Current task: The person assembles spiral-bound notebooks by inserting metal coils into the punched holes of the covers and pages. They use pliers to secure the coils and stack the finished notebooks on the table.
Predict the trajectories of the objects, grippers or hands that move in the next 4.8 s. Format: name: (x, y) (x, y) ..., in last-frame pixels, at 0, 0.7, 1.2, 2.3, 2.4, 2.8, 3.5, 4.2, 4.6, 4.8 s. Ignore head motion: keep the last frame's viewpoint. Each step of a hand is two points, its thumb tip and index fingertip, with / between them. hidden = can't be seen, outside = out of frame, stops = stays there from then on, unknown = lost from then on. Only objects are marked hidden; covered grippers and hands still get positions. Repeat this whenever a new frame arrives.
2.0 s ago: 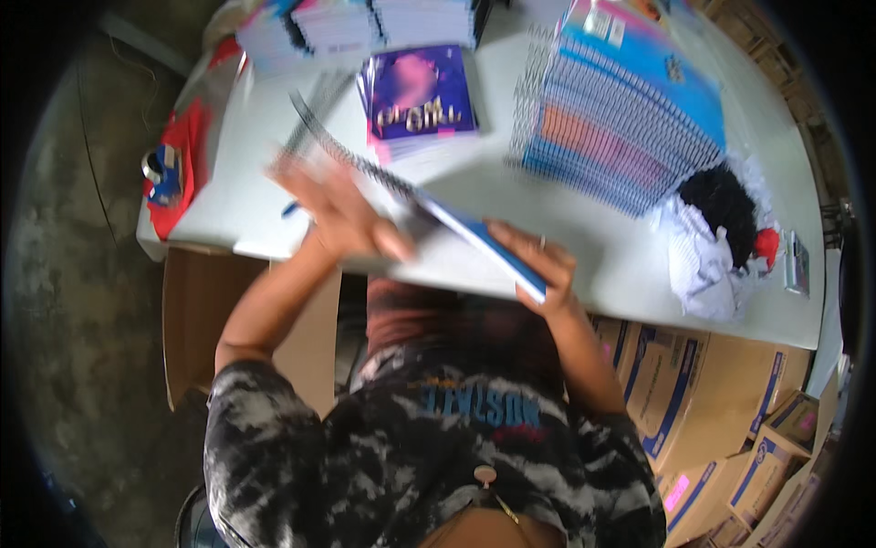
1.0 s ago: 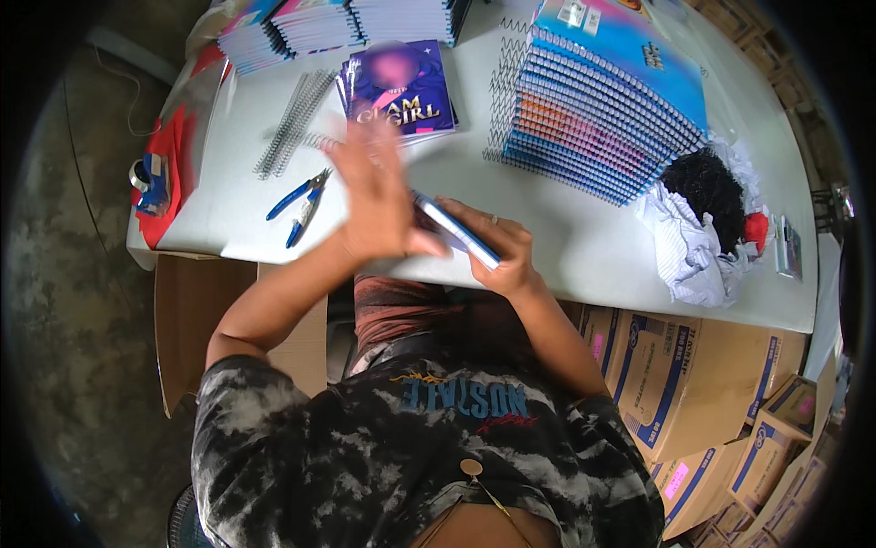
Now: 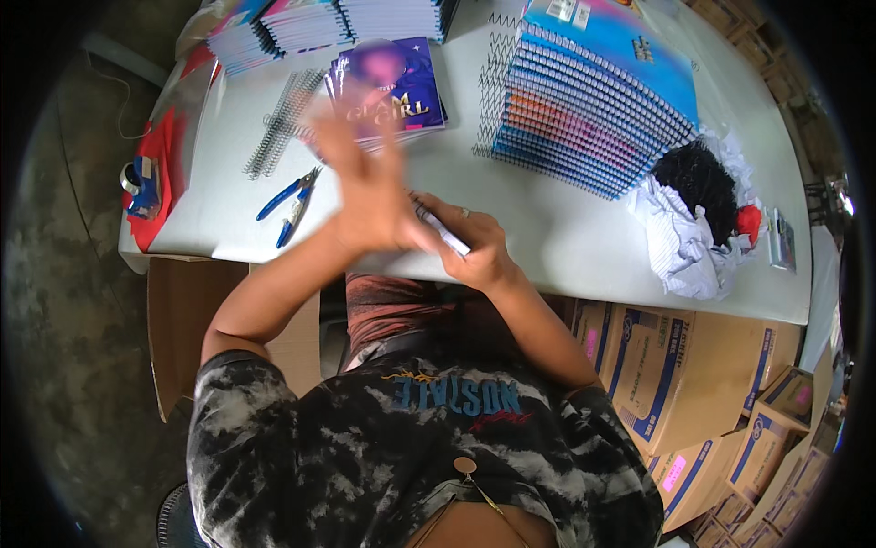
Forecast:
Glam Girl notebook: (418, 212) (392, 223) (375, 238) (616, 15) (613, 26) (611, 45) (613, 37) stops
Glam Girl notebook: (389, 88) (389, 88) (389, 88) (389, 88) (389, 88) (388, 66) (423, 269) (457, 178) (463, 175) (461, 171)
metal spiral coil: (390, 185) (394, 216) (432, 180) outside outside (631, 11) stops
left hand: (447, 258)/(414, 146) (387, 262)/(376, 197) (339, 179)/(347, 162) outside (552, 7)/(526, 2) (446, 37)/(406, 33) (316, 299)/(329, 283) (389, 177)/(377, 133) (366, 161)/(367, 137) (284, 100)/(267, 96)
right hand: (436, 236)/(424, 195) (366, 311)/(341, 175) (369, 185)/(372, 163) (669, 43)/(677, 35) (670, 73)/(672, 64) (688, 98)/(689, 110) (500, 186)/(450, 195) (499, 197)/(506, 176) (511, 195)/(505, 167) (512, 184)/(508, 157)

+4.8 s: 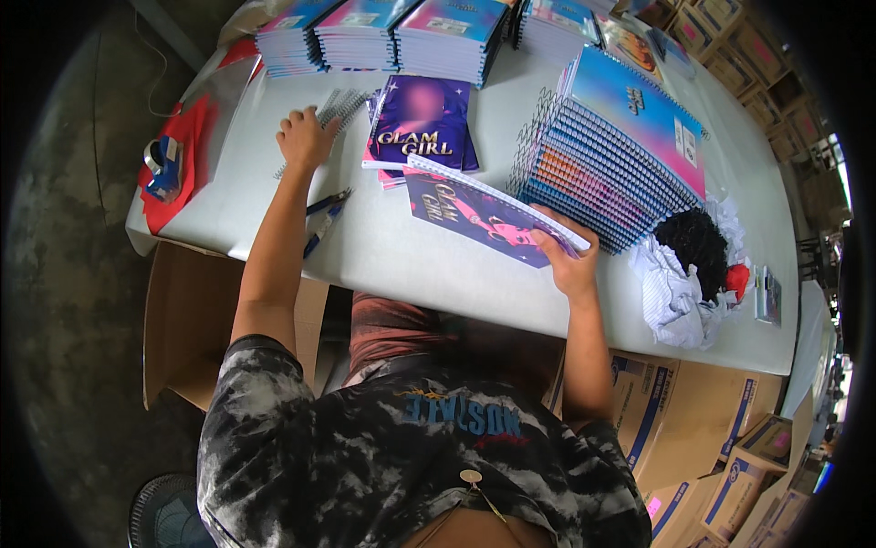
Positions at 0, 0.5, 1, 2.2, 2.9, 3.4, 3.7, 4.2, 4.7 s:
Glam Girl notebook: (490, 215) (499, 208) (499, 209) (479, 235) (457, 267) (464, 263) (461, 249) (451, 256) (454, 243)
metal spiral coil: (323, 126) (357, 119) (381, 151) (379, 144) (363, 185) (388, 185) (401, 187) (400, 201) (431, 200)
left hand: (326, 115)/(310, 107) (354, 136)/(373, 109) (405, 148)/(403, 166) (434, 263)/(431, 187) (435, 310)/(434, 229) (442, 328)/(464, 266) (451, 336)/(472, 263) (464, 266)/(464, 194) (477, 328)/(493, 238)
right hand: (534, 233)/(534, 208) (542, 231)/(545, 207) (546, 232)/(545, 209) (514, 258)/(515, 231) (490, 279)/(491, 251) (484, 275)/(485, 248) (480, 268)/(485, 237) (461, 275)/(461, 241) (473, 274)/(472, 234)

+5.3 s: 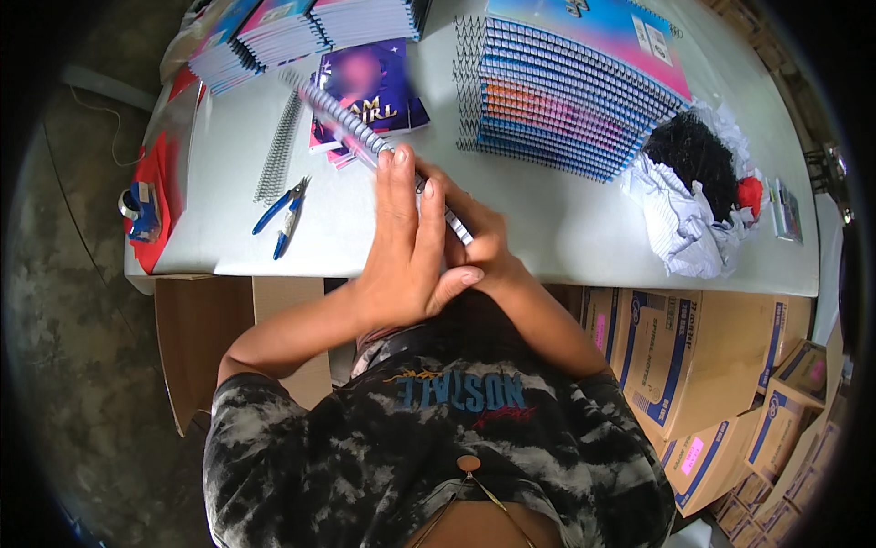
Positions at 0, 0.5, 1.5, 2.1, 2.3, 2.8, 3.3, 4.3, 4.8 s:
Glam Girl notebook: (400, 178) (382, 246) (595, 20) (583, 13) stops
Glam Girl notebook: (361, 90) (361, 90) (361, 90) (361, 90) (356, 99) (357, 272) (429, 166) (435, 153) (433, 162)
metal spiral coil: (372, 142) (435, 184) (577, 45) stops
metal spiral coil: hidden hidden hidden hidden hidden hidden hidden (290, 154) (293, 135)
left hand: (474, 281)/(434, 194) (360, 178)/(367, 159) outside (422, 1)/(424, 15) (368, 150)/(362, 111) (261, 317)/(277, 230) (336, 161)/(340, 130) (319, 128)/(334, 143) (321, 123)/(320, 129)
right hand: (415, 256)/(417, 170) (389, 189)/(391, 176) (669, 74)/(690, 79) (694, 100)/(706, 96) (639, 180)/(639, 156) (463, 206)/(437, 186) (485, 178)/(484, 168) (493, 158)/(489, 135) (491, 167)/(484, 144)

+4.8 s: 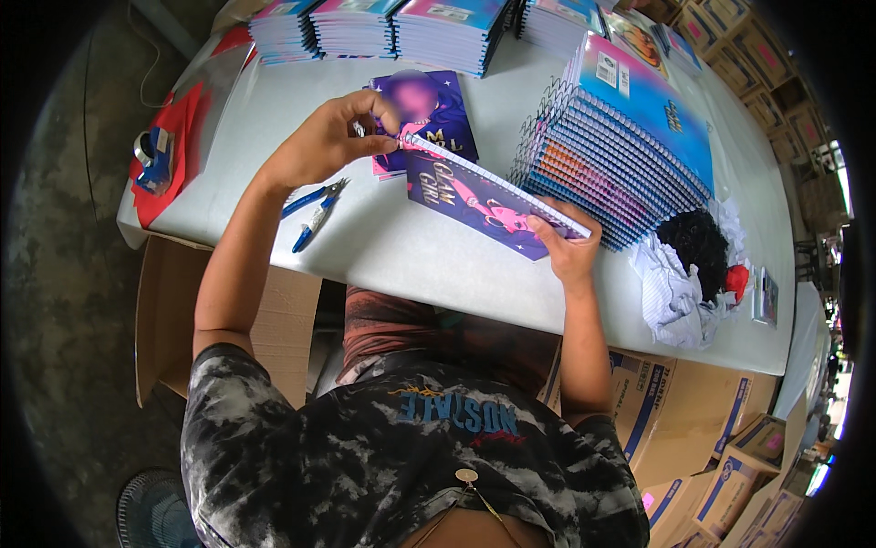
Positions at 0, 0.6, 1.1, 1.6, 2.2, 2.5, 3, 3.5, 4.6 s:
Glam Girl notebook: (489, 200) (476, 221) (446, 236) (455, 260) (456, 251) (451, 249) (443, 210) (468, 207) (459, 265)
metal spiral coil: (367, 132) (357, 126) (324, 148) (366, 184) (394, 196) (395, 200) (415, 170) (455, 183) (510, 223)
left hand: (399, 130)/(393, 135) (439, 205)/(404, 113) (389, 229)/(303, 135) (426, 313)/(428, 251) (438, 333)/(453, 283) (445, 332)/(451, 245) (471, 322)/(478, 237) (509, 309)/(485, 198) (450, 205)/(456, 194)
right hand: (534, 218)/(533, 196) (513, 241)/(507, 218) (490, 270)/(484, 247) (488, 274)/(486, 253) (482, 265)/(482, 239) (476, 259)/(474, 232) (470, 252)/(476, 214) (465, 308)/(481, 205) (473, 218)/(479, 193)

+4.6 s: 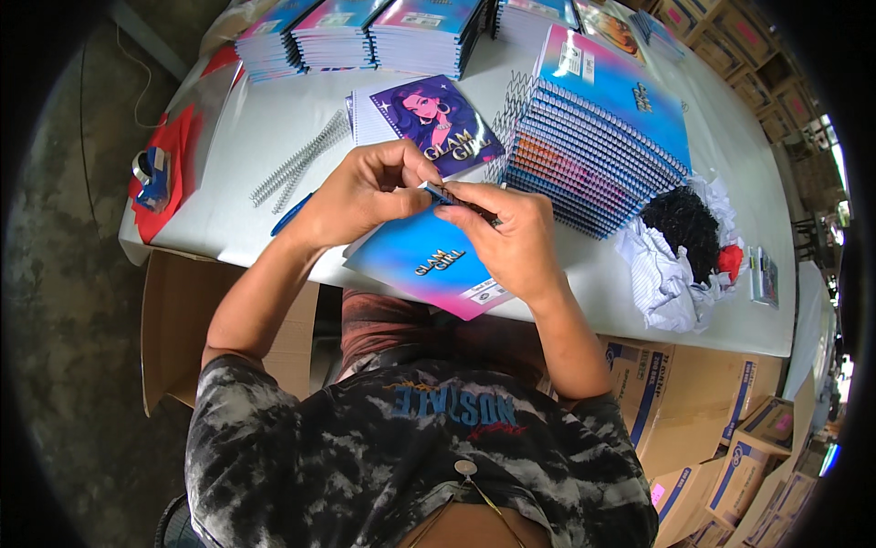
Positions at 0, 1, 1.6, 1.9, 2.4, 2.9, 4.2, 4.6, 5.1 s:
Glam Girl notebook: (431, 256) (686, 48) (626, 93) stops
Glam Girl notebook: (427, 127) (427, 127) (427, 127) (433, 124) (390, 119) (410, 212) (450, 189) stops
metal spiral coil: (479, 214) hidden (646, 66) (635, 60) stops
metal spiral coil: hidden hidden hidden hidden hidden hidden (322, 137) (310, 163) (324, 139)

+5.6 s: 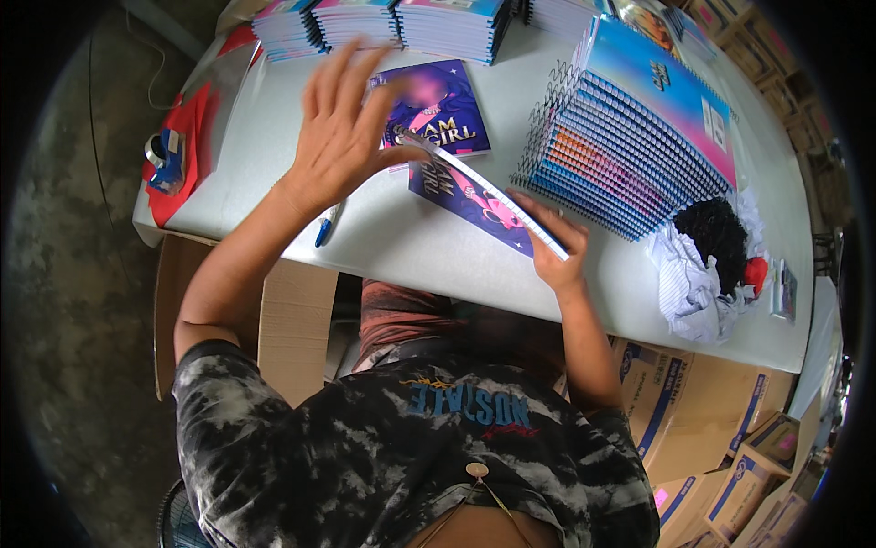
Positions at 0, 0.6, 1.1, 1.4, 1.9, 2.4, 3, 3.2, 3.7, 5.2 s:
Glam Girl notebook: (479, 200) (451, 234) (462, 238) (459, 241) (465, 231) (448, 230) (444, 218) (442, 221) (439, 190) (559, 201)
metal spiral coil: (376, 132) (329, 152) (339, 160) (342, 159) (361, 131) (351, 153) (387, 158) (389, 174) (428, 173) hidden
left hand: (417, 150)/(407, 76) (387, 184)/(297, 98) (428, 254)/(381, 172) (453, 293)/(444, 209) (488, 201)/(443, 158) (462, 263)/(422, 135) (485, 270)/(434, 140) (469, 285)/(466, 194) (486, 331)/(483, 247) (469, 227)/(480, 87)
right hand: (527, 219)/(518, 193) (491, 258)/(487, 232) (501, 245)/(491, 217) (494, 253)/(485, 225) (482, 233)/(478, 204) (472, 241)/(457, 210) (463, 241)/(455, 204) (460, 242)/(451, 206) (459, 237)/(469, 186) (622, 164)/(634, 154)

